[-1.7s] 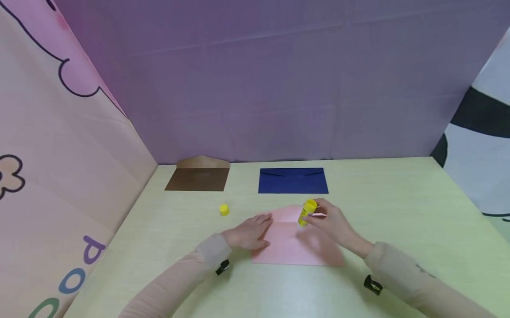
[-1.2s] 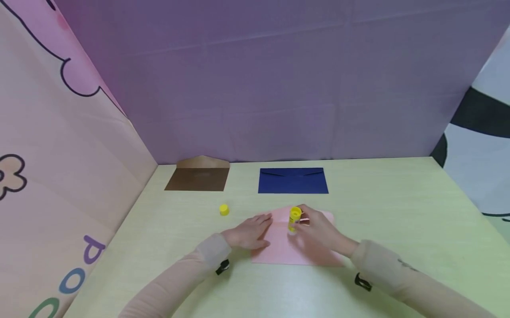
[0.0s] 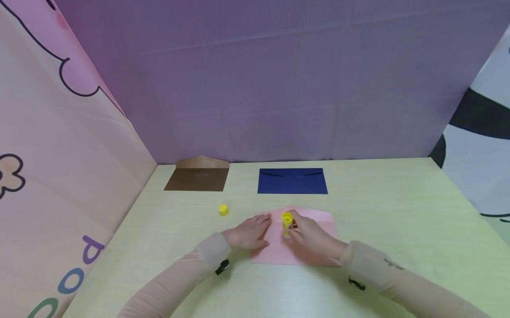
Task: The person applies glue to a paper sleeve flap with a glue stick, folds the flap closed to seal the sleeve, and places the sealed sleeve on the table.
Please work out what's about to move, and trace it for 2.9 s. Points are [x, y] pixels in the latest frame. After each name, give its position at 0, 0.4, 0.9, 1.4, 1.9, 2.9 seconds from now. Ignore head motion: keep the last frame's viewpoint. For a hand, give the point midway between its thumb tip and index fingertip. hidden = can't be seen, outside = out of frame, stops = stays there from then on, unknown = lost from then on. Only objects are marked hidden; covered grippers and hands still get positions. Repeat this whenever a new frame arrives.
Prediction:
yellow glue stick: hidden [296, 225] [304, 225] [314, 224] [320, 230] [332, 218]

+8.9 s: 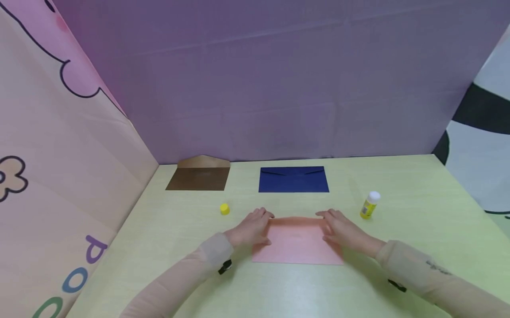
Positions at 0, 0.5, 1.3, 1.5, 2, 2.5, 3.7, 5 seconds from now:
left hand: [274, 229] [274, 234] [273, 236] [273, 237] [275, 243] stops
right hand: [322, 225] [322, 232] [321, 232] [324, 233] [323, 233] [293, 239] unknown

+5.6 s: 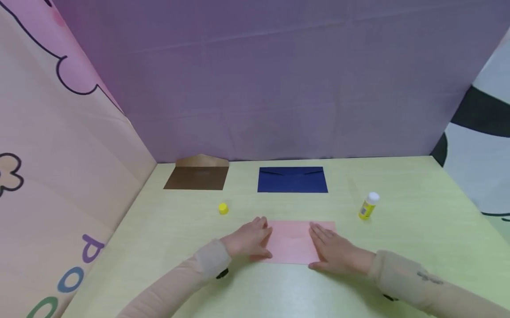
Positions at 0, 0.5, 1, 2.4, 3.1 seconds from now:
left hand: [273, 245] [270, 241] [257, 231] [254, 239] unknown
right hand: [310, 247] [319, 235] [337, 231] [341, 240] unknown

